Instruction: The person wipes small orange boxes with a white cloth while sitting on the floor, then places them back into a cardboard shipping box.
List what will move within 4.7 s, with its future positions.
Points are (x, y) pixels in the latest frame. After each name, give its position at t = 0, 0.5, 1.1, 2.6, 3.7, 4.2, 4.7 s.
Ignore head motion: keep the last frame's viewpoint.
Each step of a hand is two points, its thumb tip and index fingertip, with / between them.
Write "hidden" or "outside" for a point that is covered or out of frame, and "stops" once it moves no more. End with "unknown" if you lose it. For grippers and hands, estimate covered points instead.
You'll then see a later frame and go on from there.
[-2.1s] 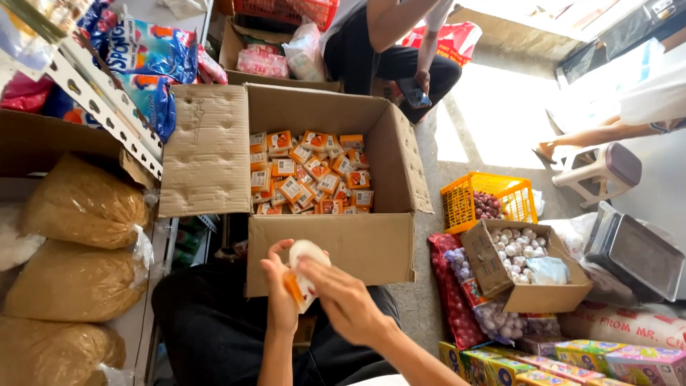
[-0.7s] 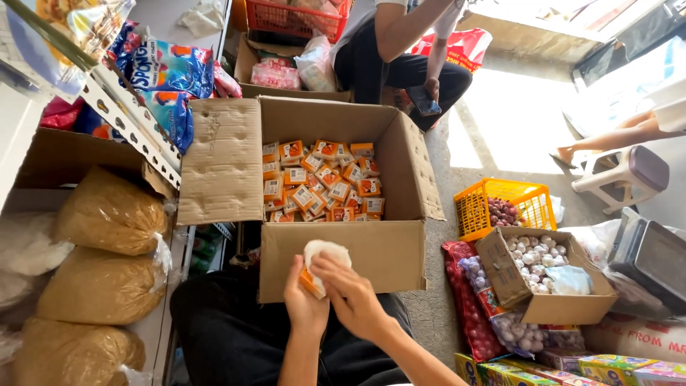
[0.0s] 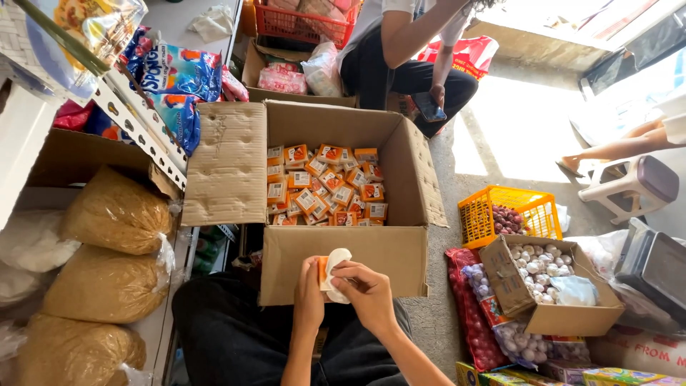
white cloth: (339, 270) (314, 260) (298, 289) (309, 240) (320, 258) (319, 251) (320, 251)
small orange and white box: (325, 272) (323, 283) (307, 262) (308, 273) (311, 288) (309, 278) (304, 276)
left hand: (313, 264)/(323, 258) (289, 261)/(317, 251) (279, 262)/(307, 240) (292, 270)/(313, 260) (278, 281)/(320, 257) (322, 281)/(299, 252) (315, 280)/(300, 247)
right hand: (335, 283)/(333, 274) (314, 289)/(318, 273) (319, 300)/(317, 295) (310, 298)/(309, 248) (329, 301)/(317, 269) (333, 290)/(324, 260) (331, 285)/(316, 258)

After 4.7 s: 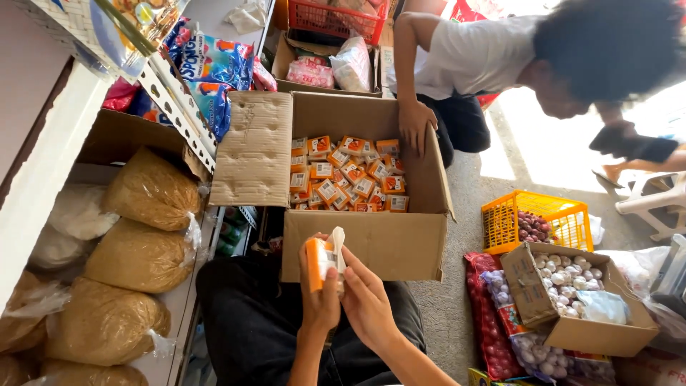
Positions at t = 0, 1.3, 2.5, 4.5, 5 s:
white cloth: (338, 242) (327, 241) (360, 286) hidden hidden
small orange and white box: (320, 265) (329, 288) (331, 275) hidden hidden
left hand: (330, 269)/(318, 237) (308, 267)/(339, 267) (316, 265)/(328, 279) outside outside
right hand: (346, 275)/(333, 249) (323, 298)/(325, 253) (364, 282)/(358, 269) unknown

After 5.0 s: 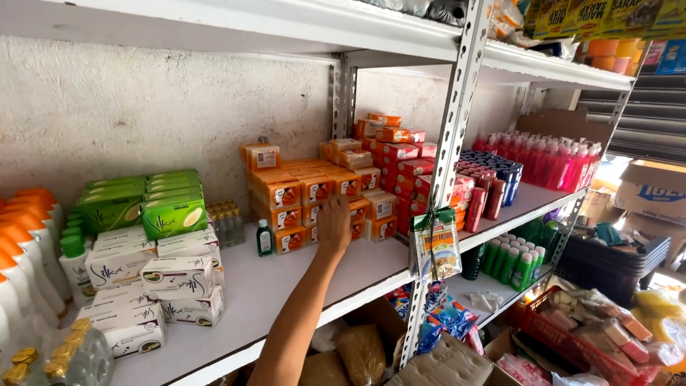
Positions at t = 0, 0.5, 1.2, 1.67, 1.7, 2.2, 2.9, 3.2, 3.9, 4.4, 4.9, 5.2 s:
small orange and white box: hidden (415, 288) outside outside outside outside outside outside outside outside outside outside
left hand: (348, 215)/(340, 199) (418, 297)/(413, 284) outside outside outside outside outside outside outside outside outside outside

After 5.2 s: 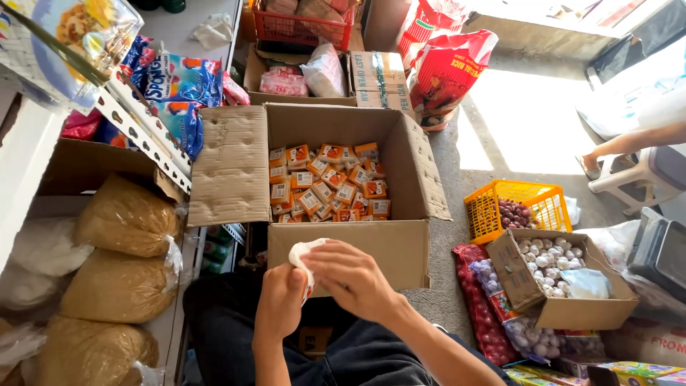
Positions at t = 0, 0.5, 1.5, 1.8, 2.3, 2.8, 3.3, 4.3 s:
white cloth: (304, 256) (323, 255) (333, 294) (331, 235) (318, 269) (332, 251) (327, 261) (311, 244)
small orange and white box: (303, 283) (304, 270) (325, 261) (335, 262) (295, 255) (307, 250) (313, 258) (323, 274)
left hand: (296, 270)/(306, 289) (305, 266)/(305, 252) (310, 241)/(309, 247) (317, 260)/(323, 227) (288, 259)/(304, 231) (301, 262)/(321, 243) (299, 257)/(331, 255) (286, 251)/(321, 238)
right hand: (314, 282)/(302, 267) (331, 263)/(319, 246) (339, 274)/(330, 254) (344, 261)/(327, 249) (324, 297)/(312, 276) (321, 291)/(317, 264) (330, 285)/(321, 268) (314, 258)/(316, 252)

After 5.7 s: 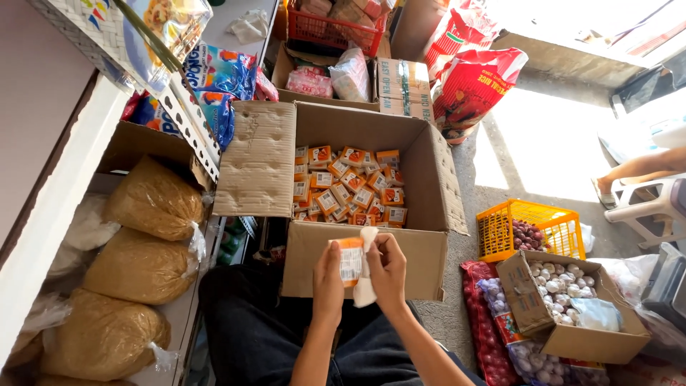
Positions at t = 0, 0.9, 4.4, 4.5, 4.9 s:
white cloth: (367, 268) (372, 275) hidden (335, 296) (331, 299)
small orange and white box: (348, 262) (355, 249) hidden hidden hidden
small orange and white box: hidden hidden (269, 303) (274, 279) (340, 267)
left hand: (331, 246)/(350, 249) (349, 252)/(352, 252) (241, 310)/(256, 270) (222, 271)/(259, 252) (279, 269)/(337, 253)
right hand: (366, 249)/(367, 248) (377, 259)/(379, 256) unknown

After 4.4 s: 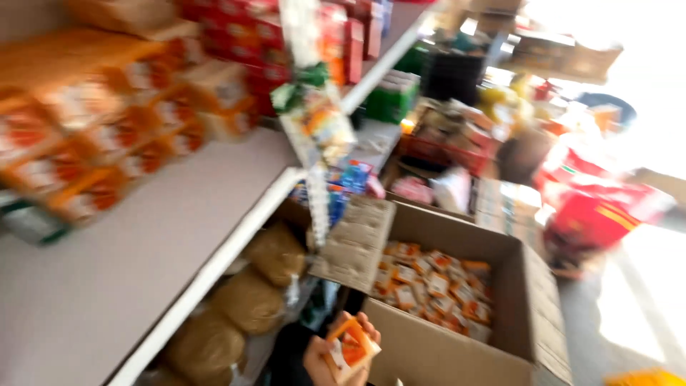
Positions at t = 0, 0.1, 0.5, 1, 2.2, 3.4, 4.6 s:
white cloth: hidden outside (399, 358) (389, 353) (409, 349) (394, 320) (383, 308)
small orange and white box: (349, 347) (357, 332) (412, 338) (401, 335) (401, 364) (389, 358) (370, 344)
left hand: (328, 346)/(346, 316) (322, 312)/(351, 306) (363, 323)/(412, 325) (367, 315)/(404, 324) (384, 327)/(408, 336) (366, 320)/(400, 324) (350, 325)/(370, 320)

